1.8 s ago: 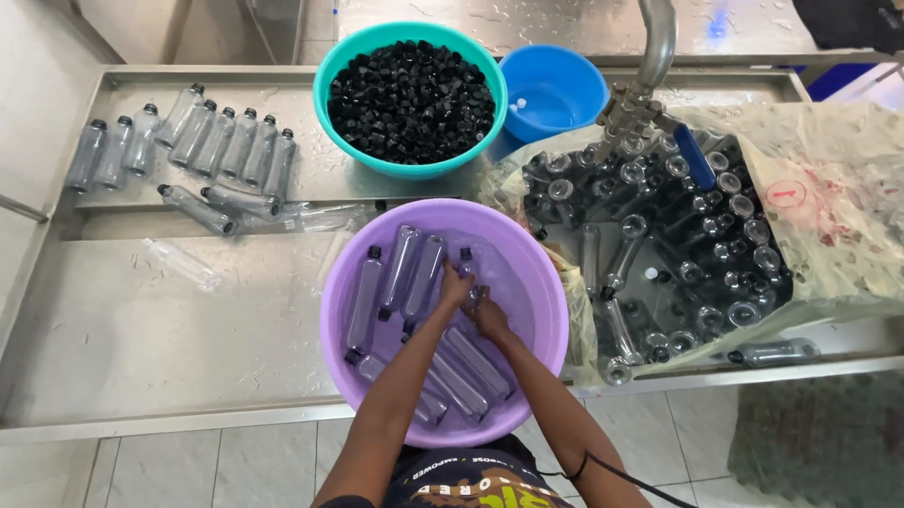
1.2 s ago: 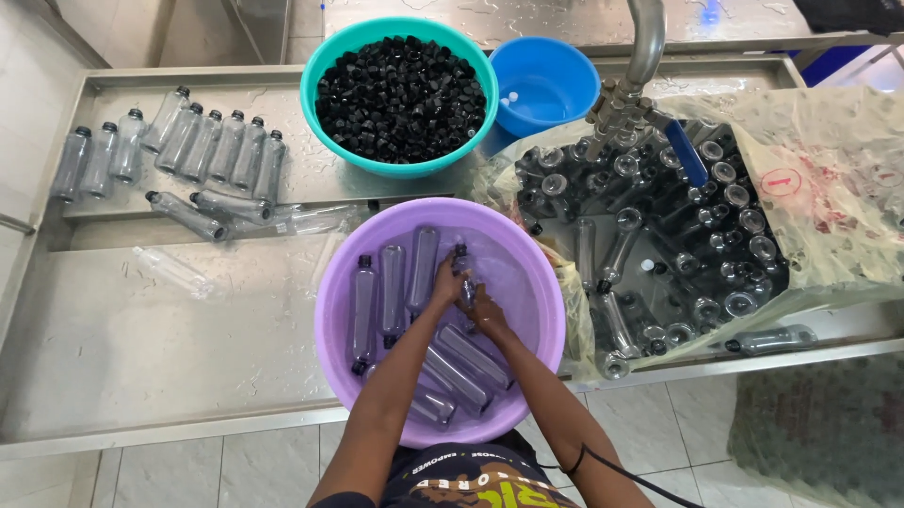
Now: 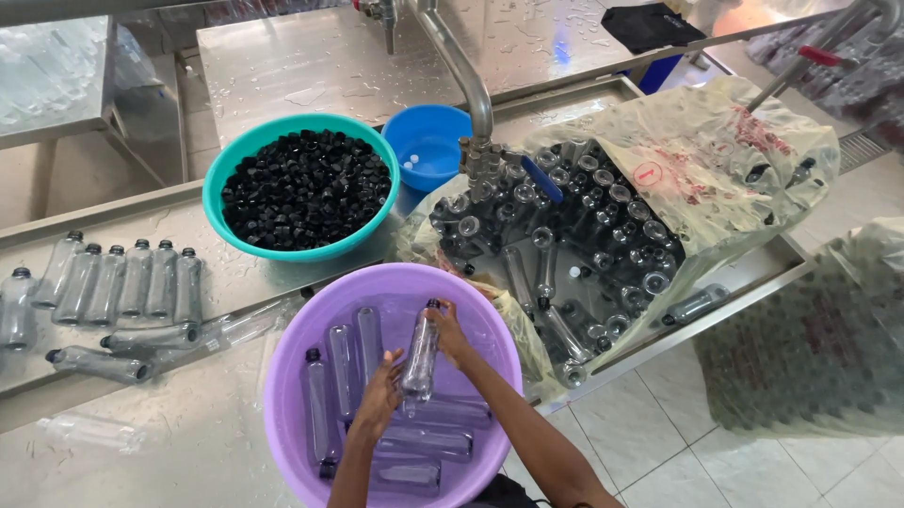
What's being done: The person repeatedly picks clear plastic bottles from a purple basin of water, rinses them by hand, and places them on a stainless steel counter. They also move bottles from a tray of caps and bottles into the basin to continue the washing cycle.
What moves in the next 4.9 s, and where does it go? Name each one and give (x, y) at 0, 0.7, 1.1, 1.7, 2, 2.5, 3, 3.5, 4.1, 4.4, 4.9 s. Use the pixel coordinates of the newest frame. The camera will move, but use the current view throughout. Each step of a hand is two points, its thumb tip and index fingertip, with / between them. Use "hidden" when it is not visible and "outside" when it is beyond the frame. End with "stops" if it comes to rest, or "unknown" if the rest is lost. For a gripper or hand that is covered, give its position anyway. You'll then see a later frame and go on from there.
clear plastic bottle with black neck: (421, 353) (439, 388) (426, 374) (409, 382) (398, 374) (395, 342) (406, 368) (407, 358) (414, 351) (421, 354) (406, 375)
left hand: (388, 354)/(405, 350) (386, 367)/(402, 360) (391, 366)/(402, 363) (412, 365)/(424, 367) (399, 348)/(406, 351) (391, 316)/(398, 325) (409, 344)/(420, 354) (404, 337)/(412, 335) (403, 323)/(407, 329) (378, 322)/(382, 318) (371, 339)/(392, 347)
right hand: (427, 309)/(436, 301) (426, 338)/(411, 332) (416, 329)/(414, 329) (424, 327)/(419, 330) (433, 312)/(421, 312) (405, 363)/(377, 341) (410, 331)/(397, 344) (410, 311)/(399, 319) (429, 376)/(415, 351) (439, 376)/(430, 347) (443, 329)/(442, 334)

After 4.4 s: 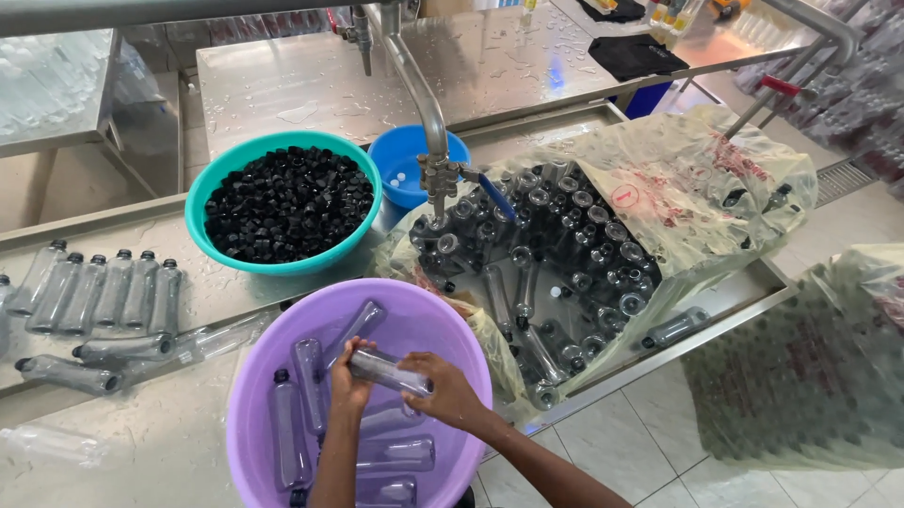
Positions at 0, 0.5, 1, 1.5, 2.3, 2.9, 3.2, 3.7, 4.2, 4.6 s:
clear plastic bottle with black neck: (390, 373) (376, 394) (374, 385) (306, 369) (59, 381) (37, 398) stops
clear plastic bottle with black neck: (353, 332) (353, 332) (353, 332) (353, 332) (353, 332) (376, 334) (386, 346) (387, 349) (377, 348) (379, 404)
left hand: (351, 340)/(356, 336) (342, 357)/(364, 365) (342, 337)/(348, 341) (304, 345)/(333, 347) (95, 336)/(54, 359) (237, 406)/(231, 390) (341, 402)/(318, 377) (349, 403)/(323, 379) (346, 399)/(320, 378) (332, 392)/(322, 368)
right hand: (403, 395)/(397, 365) (420, 349)/(419, 353) (345, 345)/(338, 355) (446, 345)/(444, 336) (468, 413)/(482, 387) (355, 358)/(331, 327) (358, 364)/(354, 328) (365, 346)/(374, 307) (367, 304)/(399, 275) (374, 344)/(369, 344)

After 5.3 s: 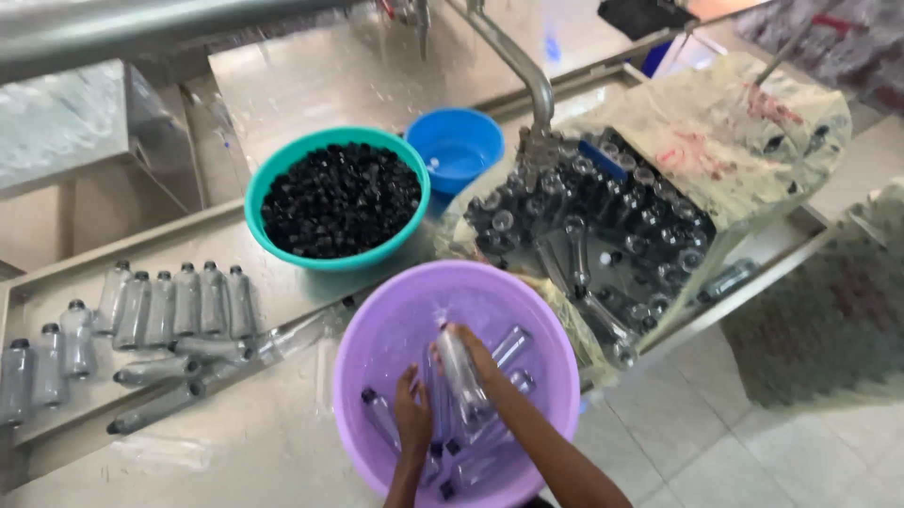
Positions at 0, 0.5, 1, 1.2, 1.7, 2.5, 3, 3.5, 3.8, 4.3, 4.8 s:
clear plastic bottle with black neck: (463, 375) (450, 372) (426, 381) (414, 376) (410, 357) (426, 383) (416, 358) (445, 362) (434, 378) (427, 366) (422, 355)
left hand: (420, 382)/(415, 365) (411, 369)/(412, 356) (424, 355)/(428, 358) (412, 349)/(422, 354) (403, 326)/(412, 335) (423, 350)/(429, 367) (420, 347)/(432, 351) (454, 349)/(441, 361) (435, 362)/(448, 371) (420, 333)/(429, 335) (394, 342)/(413, 356)
right hand: (453, 326)/(438, 334) (440, 328)/(440, 325) (474, 335)/(474, 331) (452, 315)/(447, 312) (401, 369)/(393, 347) (471, 336)/(471, 337) (410, 361)/(405, 346) (417, 328)/(435, 331) (456, 332)/(448, 328) (416, 316)/(403, 327) (498, 322)/(485, 329)

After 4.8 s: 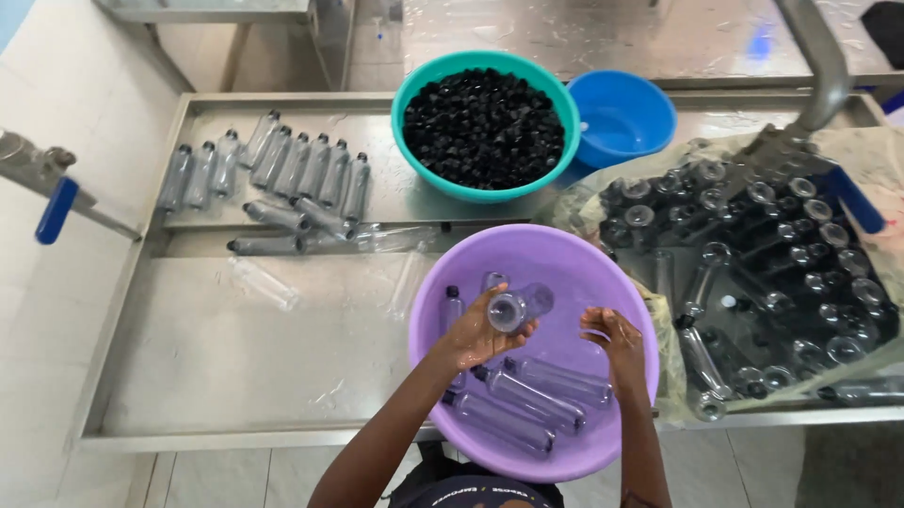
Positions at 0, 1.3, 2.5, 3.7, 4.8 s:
clear plastic bottle with black neck: (517, 308) (324, 248) stops
clear plastic bottle with black neck: (453, 332) (457, 321) (482, 321) stops
clear plastic bottle with black neck: (492, 296) (528, 314) (547, 319) (531, 310) (562, 334)
left hand: (503, 285)/(517, 306) (487, 299)/(471, 264) (505, 299)/(489, 276) (512, 300)/(497, 274) (502, 283)/(513, 299)
right hand: (608, 312)/(589, 312) (514, 332)/(511, 300) (519, 314)/(548, 291) (512, 312)/(537, 289) (562, 308)/(549, 307)

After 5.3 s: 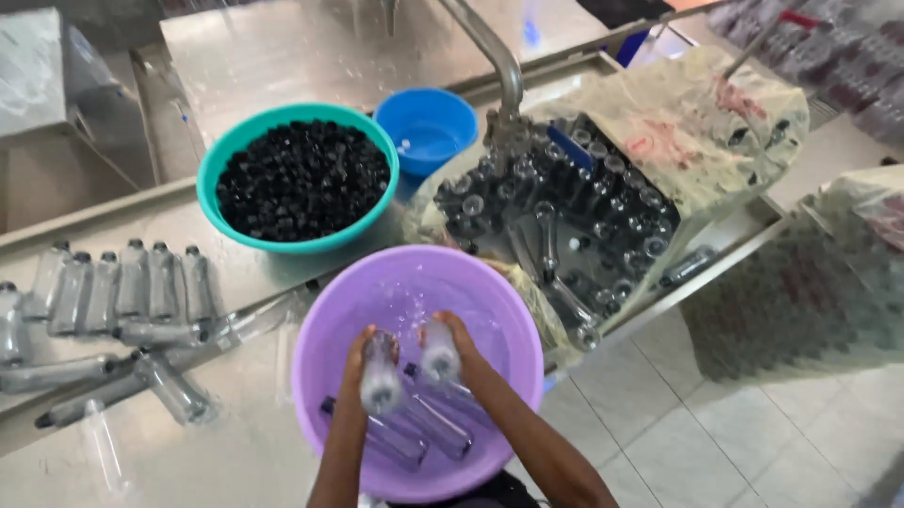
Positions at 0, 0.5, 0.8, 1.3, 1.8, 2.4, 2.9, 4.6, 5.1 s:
clear plastic bottle with black neck: (380, 374) (383, 363) (387, 366) (381, 371) (394, 361) (391, 342) (398, 304) (388, 329) (407, 338)
clear plastic bottle with black neck: (439, 351) (432, 340) (435, 333) (449, 342) (439, 349) (408, 313) stops
left hand: (377, 326)/(395, 333) (375, 323)/(392, 332) (380, 330)/(406, 341) (377, 327)/(395, 335) (377, 329)/(399, 330) (363, 309)/(397, 316) (387, 282)/(398, 276) (381, 296)/(400, 297) (384, 315)/(420, 324)
right hand: (437, 317)/(427, 320) (431, 314)/(424, 319) (427, 320)/(415, 332) (433, 318)/(425, 323) (435, 313)/(441, 310) (448, 297)/(439, 295) (397, 324)/(402, 300) (395, 328)/(393, 316) (442, 307)/(429, 320)

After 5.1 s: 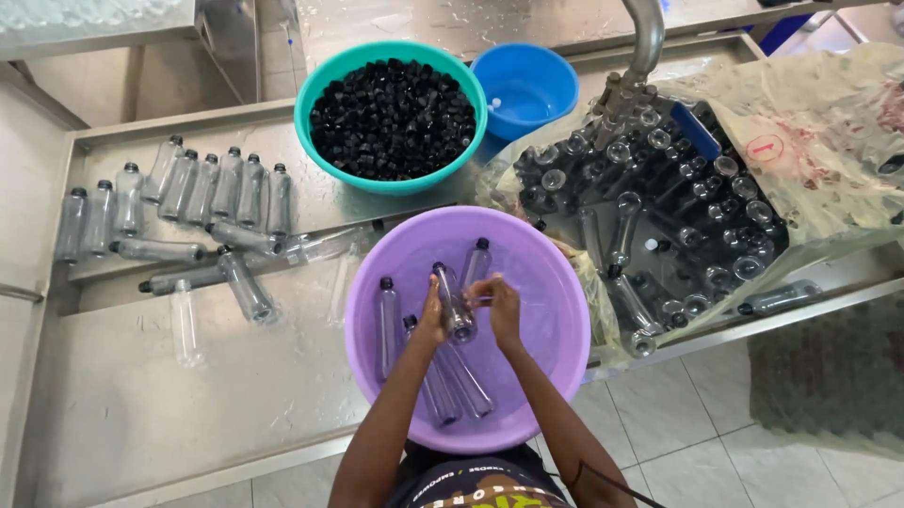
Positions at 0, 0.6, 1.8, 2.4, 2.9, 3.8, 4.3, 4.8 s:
clear plastic bottle with black neck: (452, 302) (457, 295) (294, 269) stops
clear plastic bottle with black neck: (476, 271) (476, 271) (441, 290) (480, 297) (486, 305) (497, 308) (507, 325) (518, 337)
clear plastic bottle with black neck: (387, 329) (387, 329) (398, 294) (423, 280) (418, 284) (420, 286) (434, 286) (463, 302)
left hand: (435, 274)/(467, 292) (455, 262)/(463, 275) (414, 285)/(402, 265) (439, 286)/(415, 257) (434, 286)/(406, 260) (436, 286)/(408, 259) (444, 284)/(423, 260) (465, 313)/(455, 279)
right hand: (494, 280)/(477, 290) (492, 263)/(477, 263) (439, 283)/(458, 249) (476, 294)/(490, 250) (486, 293)/(497, 253) (485, 290)/(507, 265) (516, 292)/(518, 290) (455, 271)/(483, 242)

